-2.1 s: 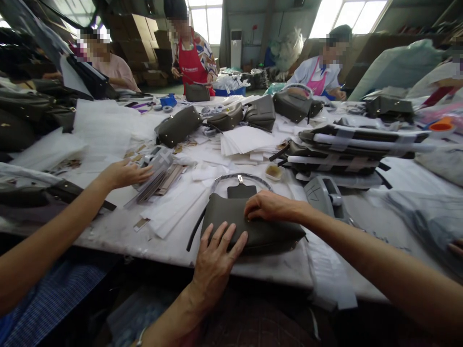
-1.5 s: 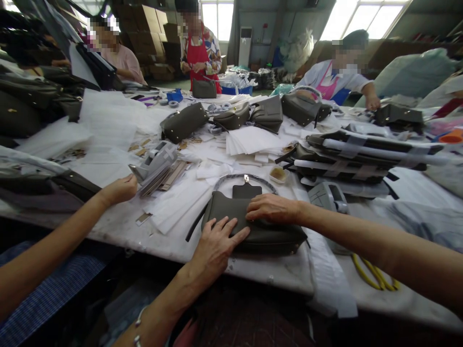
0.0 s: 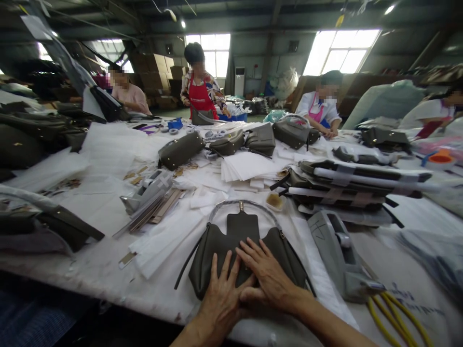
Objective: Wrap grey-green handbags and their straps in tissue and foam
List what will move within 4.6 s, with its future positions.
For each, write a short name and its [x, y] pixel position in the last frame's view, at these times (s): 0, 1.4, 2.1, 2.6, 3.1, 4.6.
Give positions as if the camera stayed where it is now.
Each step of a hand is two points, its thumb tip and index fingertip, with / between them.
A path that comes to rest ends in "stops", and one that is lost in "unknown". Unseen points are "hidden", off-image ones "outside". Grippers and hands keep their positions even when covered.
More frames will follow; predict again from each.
white foam wrapping sheet: [249, 166] [244, 164] [241, 164] [281, 208] [258, 251] [245, 266]
right hand: [244, 306]/[237, 253] [247, 179]/[245, 177] [254, 157]/[254, 157] [234, 228]/[236, 233] [264, 318]/[244, 266] [241, 280]/[234, 270]

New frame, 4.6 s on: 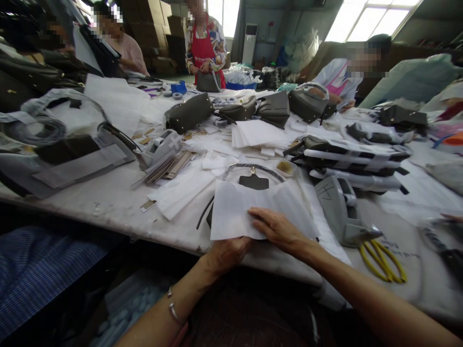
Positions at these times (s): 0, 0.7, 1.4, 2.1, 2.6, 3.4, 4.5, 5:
left hand: [248, 241]/[254, 239] [254, 223]/[257, 221] [256, 222]/[258, 221] [254, 218]/[252, 216] [254, 213]/[261, 205] [251, 198]/[244, 198] [245, 193]/[240, 195] [234, 193]/[240, 191]
right hand: [253, 223]/[246, 218] [261, 218]/[255, 216] [262, 217]/[258, 220] [258, 217]/[255, 216] [261, 216]/[254, 215] [256, 199]/[258, 200] [268, 180]/[265, 181] [258, 200]/[265, 200]

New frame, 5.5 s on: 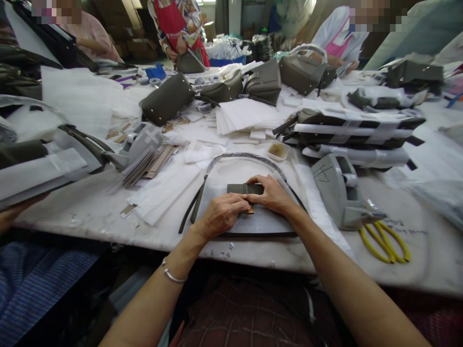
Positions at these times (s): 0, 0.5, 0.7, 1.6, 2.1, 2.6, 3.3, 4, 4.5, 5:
grey-green handbag with gold clasp: [246, 209] [245, 208] [244, 209] [242, 212] [242, 210] [246, 211] [246, 207] [241, 202] [243, 203] [239, 200]
white foam wrapping sheet: [247, 210] [246, 209] [245, 210] [242, 209] [244, 207] [247, 205] [246, 205] [242, 201] [243, 202] [241, 196]
left hand: [241, 206]/[252, 211] [246, 226]/[252, 219] [249, 234]/[251, 222] [246, 236]/[249, 224] [232, 202]/[227, 194] [229, 189]/[223, 188] [241, 228]/[256, 209] [234, 221]/[252, 209] [251, 228]/[254, 215] [244, 220]/[250, 209]
right hand: [247, 196]/[248, 186] [247, 198]/[247, 185] [248, 198]/[245, 192] [248, 215]/[247, 221] [247, 208]/[243, 207] [249, 198]/[250, 185] [255, 202]/[258, 184] [261, 234]/[251, 204] [274, 230]/[256, 209] [272, 216]/[253, 202]

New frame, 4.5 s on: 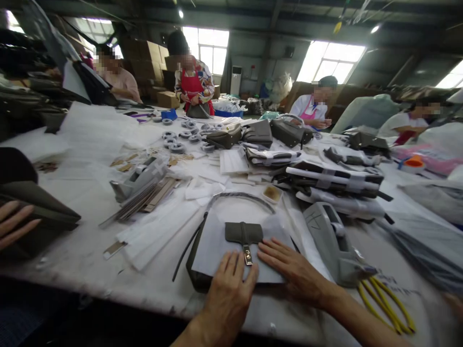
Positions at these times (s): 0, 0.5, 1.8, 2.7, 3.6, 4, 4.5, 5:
white foam wrapping sheet: [242, 247] [240, 240] hidden [241, 236] [245, 237] stops
white foam tube: hidden hidden hidden hidden outside [220, 310] [228, 277] [242, 269]
left hand: [250, 280]/[254, 264] [244, 269]/[249, 256] outside outside [18, 293]/[51, 266] [227, 319]/[238, 299] [242, 281]/[246, 275] [238, 265]/[240, 258]
right hand: [274, 285]/[254, 256] [271, 265]/[252, 248] unknown

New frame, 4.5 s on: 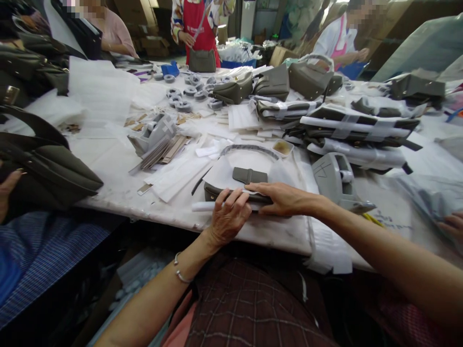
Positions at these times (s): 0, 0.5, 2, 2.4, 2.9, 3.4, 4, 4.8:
grey-green handbag with gold clasp: [250, 188] [248, 185] [249, 188] [250, 188] [251, 186] [250, 186] [248, 181] [240, 173]
white foam wrapping sheet: [251, 180] [250, 182] [250, 184] [250, 186] [251, 184] [250, 182] [249, 175] [238, 169]
white foam tube: [235, 205] [248, 203] hidden hidden hidden hidden hidden [241, 188]
left hand: [247, 208]/[250, 204] [244, 200]/[246, 195] [232, 202]/[237, 195] [239, 211]/[250, 200] [241, 213]/[249, 206] [246, 203]/[250, 198] [250, 194]/[263, 182] [225, 189]/[240, 179]
right hand: [261, 212]/[244, 188] [268, 207]/[253, 192] [257, 205]/[245, 192] [258, 204]/[251, 192] [258, 208]/[254, 200] [256, 210]/[251, 189] [260, 192]/[255, 189] [280, 156]/[279, 152]

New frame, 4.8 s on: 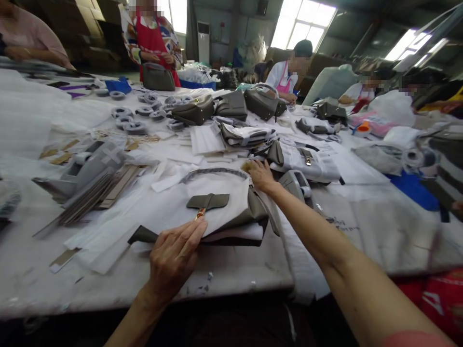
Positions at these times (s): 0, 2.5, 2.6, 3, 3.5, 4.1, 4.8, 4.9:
grey-green handbag with gold clasp: [208, 214] [206, 215] [210, 215] [214, 220] [216, 226] stops
white foam wrapping sheet: [206, 209] [200, 209] [207, 211] [214, 216] [215, 222] stops
small white foam piece: hidden hidden hidden hidden hidden hidden [231, 164] [223, 180]
left hand: [192, 239]/[208, 225] [194, 234]/[203, 220] [200, 238]/[212, 225] [219, 242]/[228, 230] [223, 261]/[229, 242] [224, 263]/[233, 242] stops

